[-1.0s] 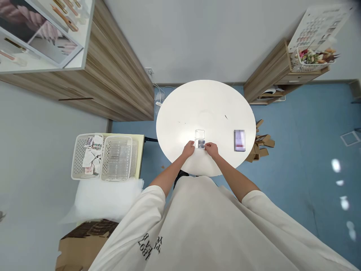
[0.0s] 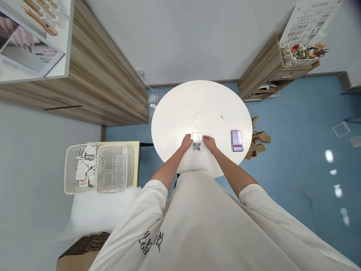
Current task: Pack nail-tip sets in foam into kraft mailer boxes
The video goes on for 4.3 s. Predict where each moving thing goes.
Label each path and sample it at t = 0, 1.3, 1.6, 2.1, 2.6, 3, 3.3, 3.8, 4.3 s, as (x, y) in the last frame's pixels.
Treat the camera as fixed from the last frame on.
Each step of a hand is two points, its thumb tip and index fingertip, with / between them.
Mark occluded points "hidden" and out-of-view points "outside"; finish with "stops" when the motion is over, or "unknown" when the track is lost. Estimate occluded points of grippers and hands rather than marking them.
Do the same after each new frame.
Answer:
nail-tip set on card: (197, 147) (195, 143) (195, 143) (195, 144) (194, 144) (187, 143) (182, 143) (174, 142) (174, 142)
small clear plastic case: (197, 143) (195, 143) (195, 144) (195, 144) (194, 144) (183, 144) (177, 143) (174, 142) (174, 142)
left hand: (193, 141)/(191, 135) (190, 149)/(192, 143) (191, 153)/(193, 146) (194, 159)/(197, 152) (188, 159)/(194, 152) (178, 159)/(183, 151) (172, 158)/(177, 150) (170, 163)/(175, 151) (177, 181)/(179, 167)
right hand: (204, 140)/(202, 137) (202, 142)/(200, 141) (201, 151)/(200, 145) (202, 157)/(198, 147) (200, 158)/(197, 148) (189, 158)/(187, 148) (182, 158)/(180, 147) (182, 161)/(181, 149) (191, 175)/(188, 164)

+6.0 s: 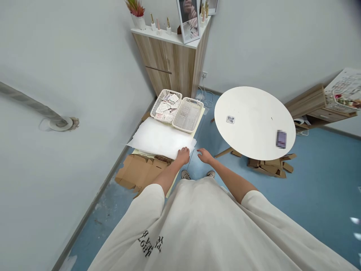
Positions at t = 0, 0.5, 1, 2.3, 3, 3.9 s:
white foam sheet: (162, 139) (162, 139) (163, 140) (200, 144) (242, 134) (244, 131)
left hand: (189, 157)/(190, 150) (187, 157)/(189, 150) (185, 158)/(187, 152) (206, 150)/(209, 145) (237, 139)/(239, 135) (240, 141)/(240, 139)
right hand: (199, 155)/(196, 151) (197, 154)/(196, 151) (191, 149)/(189, 146) (223, 142)/(221, 137) (254, 132)/(255, 130) (251, 143)/(246, 139)

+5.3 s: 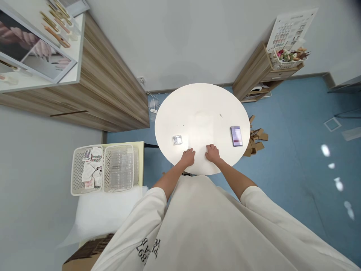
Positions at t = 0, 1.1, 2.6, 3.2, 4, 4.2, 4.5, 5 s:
nail-tip set on card: (177, 140) hidden (201, 138) hidden hidden hidden hidden hidden
small clear plastic case: (177, 140) (179, 140) (201, 138) (200, 135) hidden hidden hidden hidden
left hand: (192, 158)/(195, 154) (175, 144)/(179, 139) (197, 140)/(199, 137) (198, 147)/(203, 144) (197, 144)/(201, 139) (198, 148)/(201, 143) (199, 155)/(200, 149) (199, 151)/(199, 147)
right hand: (207, 153)/(207, 148) (209, 156)/(208, 151) (211, 147)/(209, 147) (209, 135)/(207, 136) (210, 140)/(206, 138) (207, 148)/(203, 146) (207, 153)/(203, 151) (206, 149)/(203, 148)

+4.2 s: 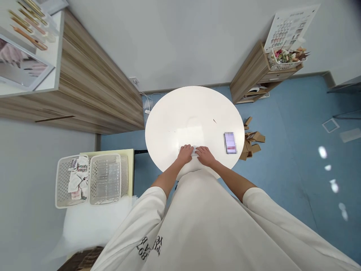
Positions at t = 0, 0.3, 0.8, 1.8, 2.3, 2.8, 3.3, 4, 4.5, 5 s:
white foam sheet: (191, 141) (190, 147) (189, 148) (190, 145) (188, 145) (185, 146) (184, 148) (185, 147) (189, 144) (189, 146)
left hand: (190, 156)/(193, 150) (191, 164)/(192, 157) (191, 159)/(191, 156) (188, 154)/(190, 143) (189, 160)/(193, 151) (186, 159)/(192, 154) (179, 156)/(176, 151) (184, 154)/(181, 154) (190, 152)/(190, 153) (189, 156)/(191, 150)
right hand: (199, 157)/(195, 154) (199, 161)/(195, 159) (198, 158)/(194, 157) (201, 146)/(203, 143) (200, 149)/(202, 148) (195, 152)/(194, 148) (193, 154)/(190, 149) (193, 158)/(190, 149) (194, 157)/(190, 150) (196, 156)/(191, 151)

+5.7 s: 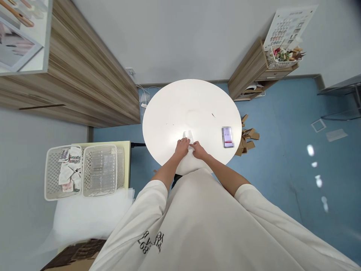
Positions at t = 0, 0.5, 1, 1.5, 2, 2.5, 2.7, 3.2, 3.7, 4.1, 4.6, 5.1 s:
white foam sheet: (188, 139) (187, 140) (186, 137) (185, 138) (161, 141) stops
flat kraft mailer box: outside outside outside outside outside outside outside outside outside outside (81, 264) (81, 265)
left hand: (187, 150)/(190, 143) (187, 145)/(187, 142) (186, 152)/(189, 141) (184, 153)/(186, 142) (160, 157)/(164, 145) (159, 156)/(163, 145) (160, 157)/(163, 144) (167, 173)/(166, 160) (169, 202)/(163, 190) (138, 238)/(131, 230) outside outside
right hand: (196, 152)/(190, 145) (192, 144)/(189, 142) (190, 135)/(188, 133) (189, 145)/(187, 138) (171, 150)/(165, 141) (172, 156)/(169, 145) (178, 157)/(176, 146) (186, 167)/(183, 156) (183, 189)/(179, 179) (154, 215)/(148, 205) (109, 269)/(99, 265) outside

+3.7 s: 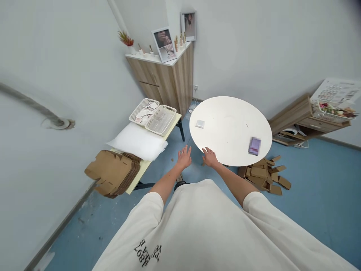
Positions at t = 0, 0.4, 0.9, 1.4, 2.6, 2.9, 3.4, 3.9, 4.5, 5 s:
flat kraft mailer box: (108, 171) (108, 171) (117, 166) (116, 166) (172, 131) (207, 131) (221, 143) (223, 125) (219, 129) (219, 131)
left hand: (190, 158)/(191, 147) (161, 165)/(160, 157) (124, 180)/(120, 177) (116, 184)/(119, 183) (166, 144)/(167, 134) (204, 141)/(206, 132) (215, 148)/(221, 145) (213, 130)/(221, 127) (210, 136)/(215, 132) (212, 138)/(216, 135)
right hand: (204, 156)/(203, 149) (177, 159)/(175, 152) (135, 172)/(131, 166) (129, 173)/(124, 168) (174, 133)/(170, 128) (214, 136)/(210, 129) (229, 152)/(225, 145) (228, 137)/(226, 129) (220, 141)/(220, 135) (222, 139)/(221, 135)

